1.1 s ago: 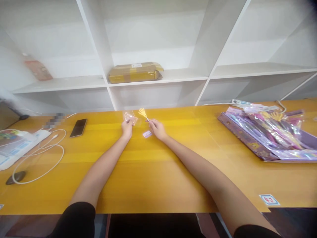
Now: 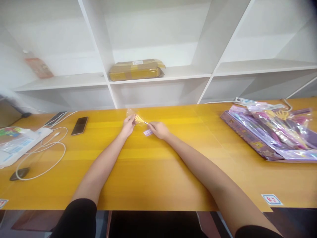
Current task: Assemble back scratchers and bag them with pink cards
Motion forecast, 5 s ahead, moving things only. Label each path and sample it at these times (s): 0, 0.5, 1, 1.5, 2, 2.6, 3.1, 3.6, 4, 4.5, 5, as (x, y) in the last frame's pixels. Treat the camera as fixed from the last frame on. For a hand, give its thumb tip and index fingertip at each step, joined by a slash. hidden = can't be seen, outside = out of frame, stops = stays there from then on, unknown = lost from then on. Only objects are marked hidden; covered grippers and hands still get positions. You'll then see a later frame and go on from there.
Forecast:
yellow back scratcher: (146, 123) (146, 122) (141, 120) (137, 118) (136, 118) (136, 117) (139, 111) (133, 111) (135, 112) (143, 112) (139, 110)
clear plastic bag: (132, 116) (137, 117) (131, 116) (126, 115) (127, 113) (135, 116) (139, 110) (135, 113) (136, 112) (142, 111) (139, 108)
left hand: (136, 114)/(135, 116) (143, 120)/(140, 120) (136, 114)/(134, 116) (134, 113)/(133, 115) (138, 115)/(137, 116) (139, 115)/(138, 117) (148, 123)/(147, 124) (144, 118)/(143, 119) (146, 118)/(144, 121) (147, 119)/(146, 124) (148, 122)/(148, 122)
right hand: (148, 124)/(150, 130) (148, 124)/(152, 131) (151, 126)/(151, 129) (150, 124)/(150, 128) (148, 125)/(150, 130) (147, 128)/(147, 129) (145, 128)/(144, 127) (150, 129)/(147, 119) (148, 125)/(147, 124) (148, 124)/(147, 124) (148, 121)/(150, 121)

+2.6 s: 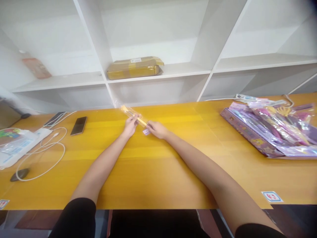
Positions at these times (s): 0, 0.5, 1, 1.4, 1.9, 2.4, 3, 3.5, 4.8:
yellow back scratcher: (135, 116) (138, 110) (132, 110) (134, 111) (141, 111) (138, 109) (142, 113) (142, 113) hidden
clear plastic bag: (133, 115) (137, 109) (133, 112) (134, 111) (140, 109) (137, 107) (141, 112) (141, 111) hidden
small pink card: (146, 132) (146, 132) (146, 132) (146, 132) (146, 132) (146, 132) (146, 132) (146, 132) (155, 116)
left hand: (138, 114)/(137, 116) (147, 122)/(146, 123) (143, 117)/(142, 118) (144, 117)/(143, 120) (145, 118)/(145, 123) (147, 121)/(147, 121) (149, 125)/(147, 125) (148, 124)/(148, 123) unknown
right hand: (146, 126)/(147, 128) (144, 127)/(144, 126) (149, 128)/(146, 118) (147, 124)/(146, 123) (146, 123)/(146, 123) (147, 120)/(149, 120) (146, 121)/(151, 126) (147, 119)/(150, 125) (154, 116)/(156, 118)

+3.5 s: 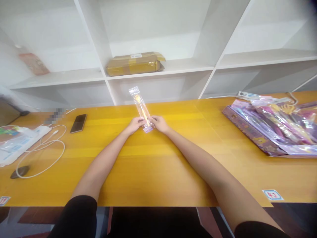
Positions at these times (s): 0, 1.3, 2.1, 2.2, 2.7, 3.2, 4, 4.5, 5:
yellow back scratcher: (142, 110) hidden (148, 139) (148, 139) (150, 144) (151, 141) (150, 144) stops
clear plastic bag: (141, 108) hidden (148, 136) (148, 137) (150, 142) (151, 139) (151, 141) stops
small pink card: (148, 130) (156, 114) (148, 119) (148, 119) (149, 120) (154, 111) (154, 111) (151, 114) (149, 116)
right hand: (147, 117)/(150, 123) (154, 114)/(156, 115) (149, 120)/(147, 120) (149, 120)/(147, 121) (151, 118)/(149, 118) (155, 113)/(155, 111) (155, 112)/(157, 113) (153, 114)/(154, 115) (153, 116)/(152, 114)

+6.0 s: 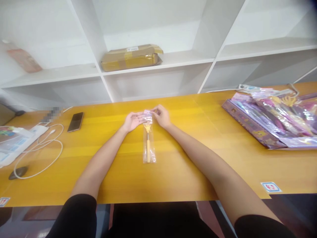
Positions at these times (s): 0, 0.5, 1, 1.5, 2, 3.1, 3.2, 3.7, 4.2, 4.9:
left hand: (137, 113)/(146, 113) (137, 113)/(146, 112) (137, 113)/(146, 111) (137, 113)/(146, 111) (138, 114)/(146, 112) (147, 120)/(147, 114) stops
right hand: (151, 111)/(152, 112) (150, 113)/(149, 114) (149, 116)/(147, 116) (150, 118)/(146, 117) (150, 117)/(147, 112) (149, 116)/(148, 115) (149, 115)/(149, 115) (148, 119)/(147, 119) (148, 118)/(149, 117) (149, 119)/(147, 113)

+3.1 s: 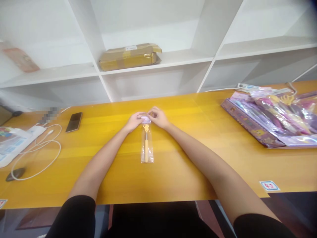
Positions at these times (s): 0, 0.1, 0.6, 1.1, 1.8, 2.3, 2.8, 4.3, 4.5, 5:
yellow back scratcher: (146, 142) (147, 141) (143, 141) (144, 141) (145, 140) (146, 139) (145, 140) hidden (282, 108) (282, 108)
clear plastic bag: (147, 140) (147, 140) (143, 140) (144, 140) (145, 138) (146, 137) (146, 138) hidden (282, 107) (282, 107)
left hand: (146, 120)/(146, 114) (146, 119)/(146, 114) (145, 118)/(145, 115) (147, 119)/(145, 116) (146, 118)/(145, 115) (145, 119)/(145, 115) (146, 119)/(145, 116) (121, 123)/(124, 120) (87, 120)/(81, 116) (86, 121)/(75, 123)

